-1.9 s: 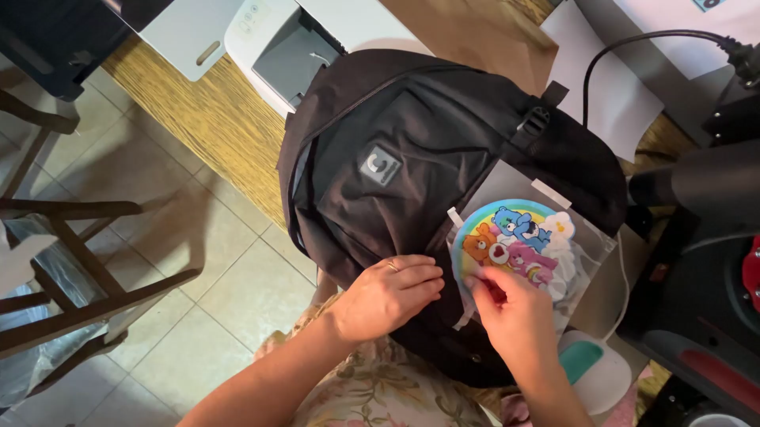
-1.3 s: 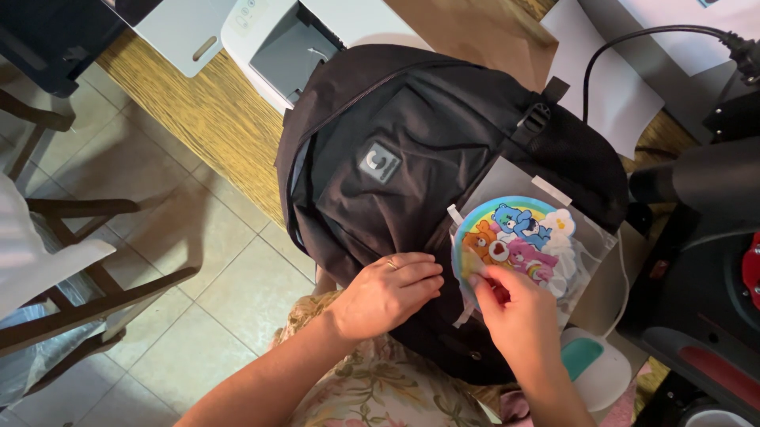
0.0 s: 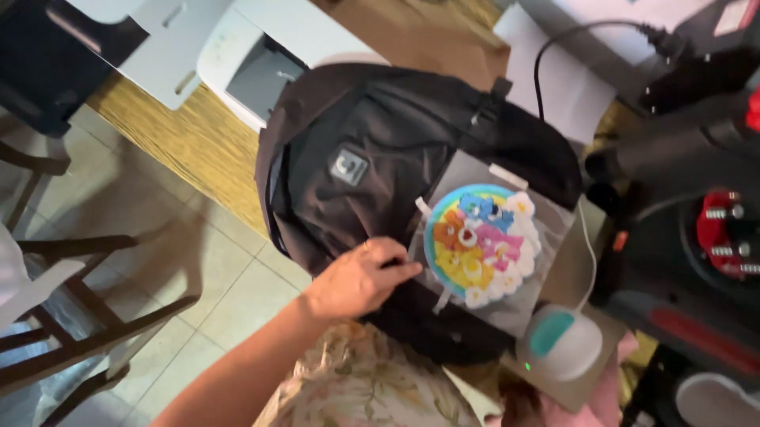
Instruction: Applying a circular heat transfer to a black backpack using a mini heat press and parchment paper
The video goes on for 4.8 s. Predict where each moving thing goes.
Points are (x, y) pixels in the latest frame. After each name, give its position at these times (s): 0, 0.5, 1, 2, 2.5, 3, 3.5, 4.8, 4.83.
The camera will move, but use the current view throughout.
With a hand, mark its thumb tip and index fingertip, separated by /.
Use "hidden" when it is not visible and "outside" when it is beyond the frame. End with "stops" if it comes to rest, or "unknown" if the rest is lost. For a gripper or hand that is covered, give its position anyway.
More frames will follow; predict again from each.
pink cloth: (466, 361) (434, 337) (367, 306) (378, 318) (382, 321) (384, 324) (400, 347) stops
left hand: (402, 280)/(417, 269) (403, 273)/(418, 269) (399, 271)/(412, 269) (399, 272)/(410, 270) (399, 271)/(410, 272) (400, 275)/(412, 273) (409, 261)/(414, 267) stops

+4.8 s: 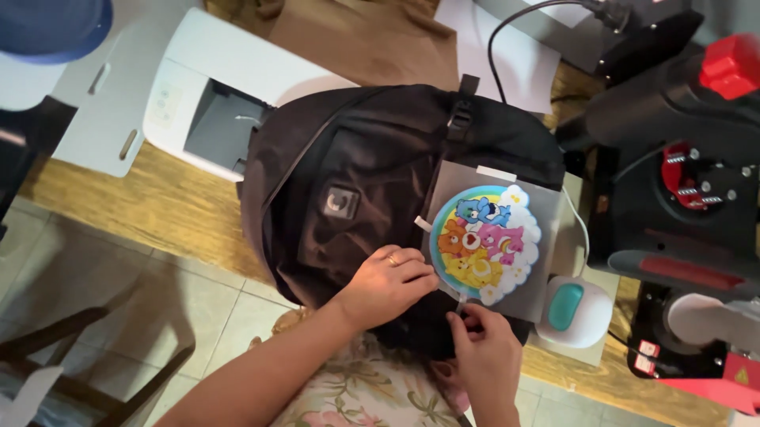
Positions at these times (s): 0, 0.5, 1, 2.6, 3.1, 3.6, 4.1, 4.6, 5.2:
brown parchment paper: (368, 42) (368, 42) (368, 42) (368, 42) (368, 47) (374, 27) outside (368, 214) (347, 178)
white and teal mini heat press: (576, 311) (576, 311) (576, 311) (576, 311) (579, 307) (581, 304) (583, 302) (637, 304) (528, 290)
left hand: (428, 280)/(434, 284) (432, 278)/(436, 278) (447, 270)/(444, 266) (409, 263)/(410, 250) (280, 20)/(275, 13) outside outside (379, 309)/(294, 304) (411, 300)/(375, 274)
right hand: (453, 317)/(462, 310) (469, 317)/(476, 313) (471, 306)/(473, 299) unknown

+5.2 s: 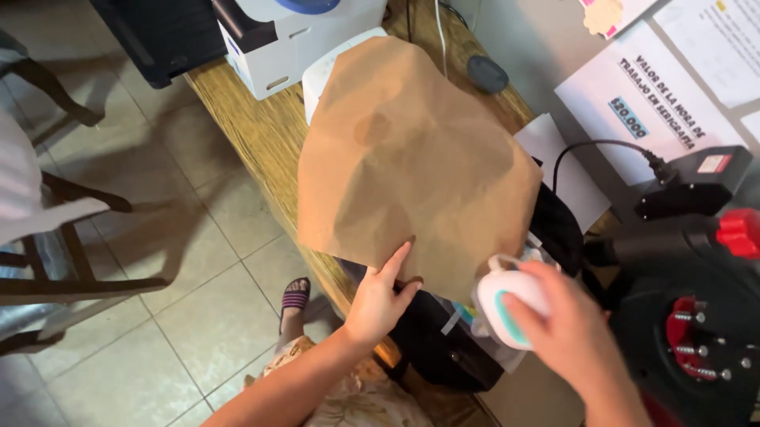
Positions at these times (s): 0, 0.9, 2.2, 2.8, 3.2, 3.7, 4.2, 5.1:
brown parchment paper: (413, 166) (408, 168) (400, 161) (401, 163) (401, 158) stops
white and teal mini heat press: (513, 306) (473, 258) (444, 273) stops
left hand: (413, 272)/(399, 234) (403, 292)/(417, 262) stops
right hand: (547, 301)/(550, 275) (490, 272)/(500, 236) (443, 286)/(440, 257) stops

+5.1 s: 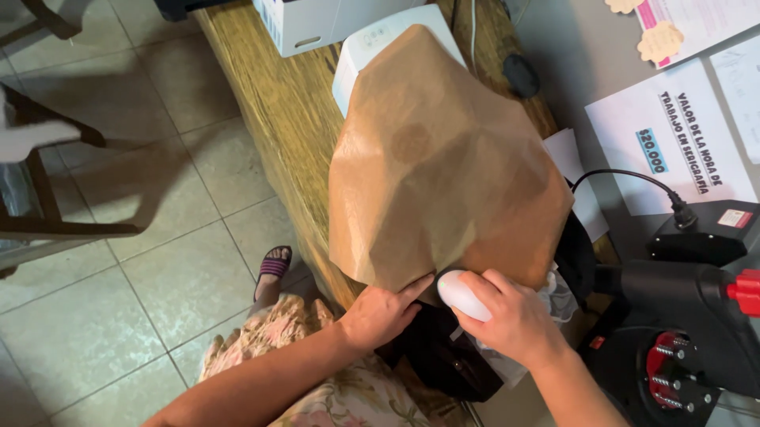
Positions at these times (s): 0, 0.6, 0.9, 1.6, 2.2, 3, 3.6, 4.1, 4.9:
brown parchment paper: (442, 166) (443, 168) (440, 169) (443, 180) (452, 149) (476, 244) (501, 244) (496, 236) (483, 265)
white and teal mini heat press: (465, 294) (465, 296) (464, 295) (539, 293) outside outside outside outside (598, 378)
left hand: (415, 309)/(431, 274) (415, 309)/(432, 274) (415, 309)/(432, 275) (428, 302)/(441, 267) (429, 235)/(444, 209) (505, 394)/(511, 324) (519, 347)/(526, 324) (518, 335)/(521, 312) (509, 399)/(513, 369)
right hand: (461, 309)/(462, 278) (461, 311)/(461, 280) (459, 310)/(460, 280) (541, 313)/(551, 277) outside/(703, 426) outside outside outside (593, 384)/(613, 358)

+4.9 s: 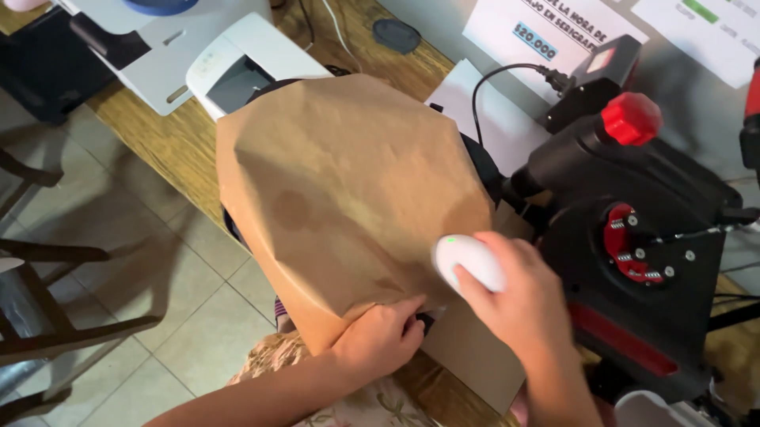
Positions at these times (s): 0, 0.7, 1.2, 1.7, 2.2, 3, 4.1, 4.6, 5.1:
brown parchment paper: (350, 208) (341, 190) (346, 188) (347, 190) (347, 190) (340, 190) (341, 192) (345, 190) (356, 204)
white and teal mini heat press: (468, 263) (440, 264) (428, 260) (426, 263) (421, 280) (410, 289) (409, 291) (505, 247) (458, 261)
left hand: (417, 323)/(426, 295) (405, 342)/(414, 323) (385, 340)/(386, 306) (382, 338)/(386, 307) (363, 325)/(379, 310) (360, 323)/(377, 310) (360, 324)/(376, 311) (375, 292)/(393, 274) (415, 321)/(425, 310)
right hand: (464, 271)/(477, 239) (438, 262)/(451, 236) (423, 260)/(435, 237) (421, 264)/(432, 239) (419, 295)/(410, 268) (407, 306)/(394, 280) (410, 307)/(396, 279) (500, 253)/(517, 221) (454, 257)/(473, 231)

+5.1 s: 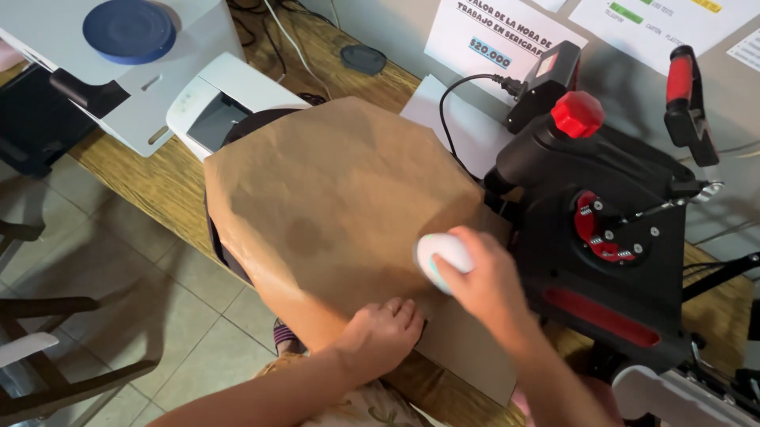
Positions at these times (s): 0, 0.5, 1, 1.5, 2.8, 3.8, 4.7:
brown parchment paper: (342, 219) (342, 217) (339, 219) (336, 220) (336, 217) (347, 189) (335, 218)
white and teal mini heat press: (443, 261) (438, 256) (442, 250) (447, 248) (437, 254) (529, 195) (433, 220)
left hand: (410, 324)/(418, 312) (410, 338)/(420, 315) (406, 340)/(416, 318) (402, 342)/(414, 319) (408, 331)/(410, 320) (405, 255)/(416, 246) (399, 316)/(403, 316)
right hand: (439, 258)/(453, 231) (436, 257)/(447, 235) (441, 251)/(452, 228) (445, 245)/(457, 225) (435, 256)/(445, 234) (530, 188)/(552, 168) (429, 220)/(440, 197)

